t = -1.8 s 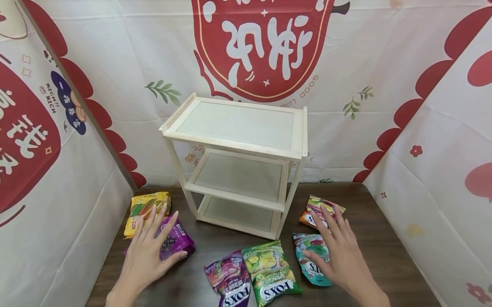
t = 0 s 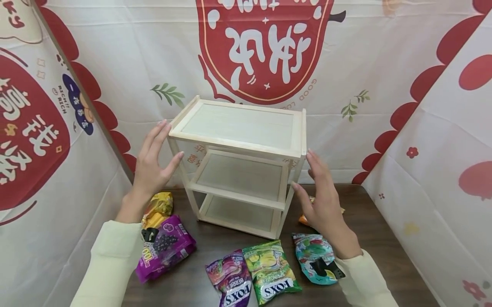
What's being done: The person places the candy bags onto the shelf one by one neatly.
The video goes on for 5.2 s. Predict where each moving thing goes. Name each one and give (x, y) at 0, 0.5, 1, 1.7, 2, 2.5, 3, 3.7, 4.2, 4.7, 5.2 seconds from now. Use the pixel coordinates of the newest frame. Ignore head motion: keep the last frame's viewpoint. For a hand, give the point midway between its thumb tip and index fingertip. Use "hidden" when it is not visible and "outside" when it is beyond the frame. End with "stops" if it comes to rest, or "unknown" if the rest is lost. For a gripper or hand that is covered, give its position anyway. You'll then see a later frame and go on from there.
cream three-tier shelf: (241, 170) (241, 170) (241, 170) (242, 167) (245, 165) (247, 164) stops
left hand: (184, 139) (183, 133) (188, 132) (193, 132) (196, 132) (202, 131) (204, 130) (205, 129) (205, 131) (211, 134) (226, 140)
right hand: (309, 171) (308, 166) (308, 163) (314, 155) (316, 151) (319, 146) (320, 140) stops

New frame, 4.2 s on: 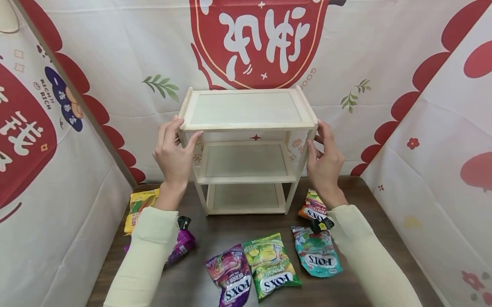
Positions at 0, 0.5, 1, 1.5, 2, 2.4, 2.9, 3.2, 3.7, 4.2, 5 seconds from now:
left hand: (200, 125) (207, 128) (223, 135) (221, 134) (215, 131) (214, 134) (211, 128) stops
right hand: (321, 130) (320, 130) (320, 132) (316, 138) (318, 142) (313, 171) (296, 207) (290, 217) (278, 240) (263, 257) (247, 267)

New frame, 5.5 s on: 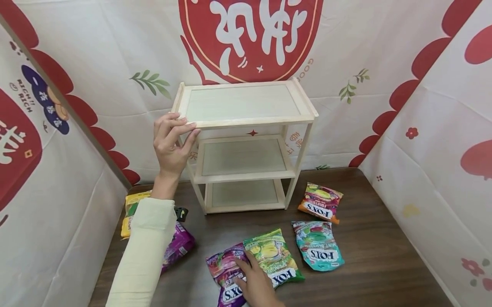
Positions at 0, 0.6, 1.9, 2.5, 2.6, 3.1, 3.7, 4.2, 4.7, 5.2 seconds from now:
purple Fox's berries candy bag: (230, 274) (222, 266) (223, 260) (221, 259) (222, 260) (221, 259) (231, 250) (234, 238) (234, 224) (238, 202)
right hand: (241, 270) (235, 255) (239, 247) (239, 245) (239, 244) (239, 243) (250, 231) (252, 218) (257, 201) (264, 182)

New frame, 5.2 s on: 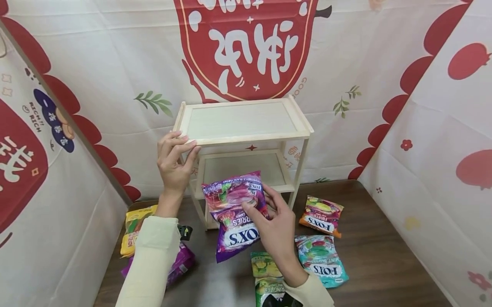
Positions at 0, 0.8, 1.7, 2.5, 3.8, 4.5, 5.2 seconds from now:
purple Fox's berries candy bag: (235, 213) (235, 183) (226, 147) (221, 126) (212, 121) stops
right hand: (260, 194) (262, 162) (255, 126) (248, 106) (243, 102) (239, 108) (239, 110)

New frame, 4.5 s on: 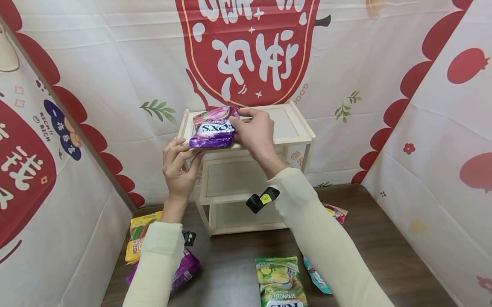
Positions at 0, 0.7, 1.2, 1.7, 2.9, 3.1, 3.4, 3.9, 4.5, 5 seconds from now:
right hand: (241, 114) (241, 117) (239, 117) (237, 121) (228, 126) (228, 125) (228, 126) (228, 126) (228, 123) (230, 123)

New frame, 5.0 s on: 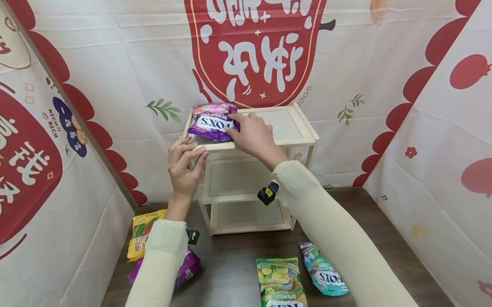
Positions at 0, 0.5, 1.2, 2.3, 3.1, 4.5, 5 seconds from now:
right hand: (235, 123) (241, 124) (250, 124) (282, 193) (294, 254) (295, 280) (296, 282)

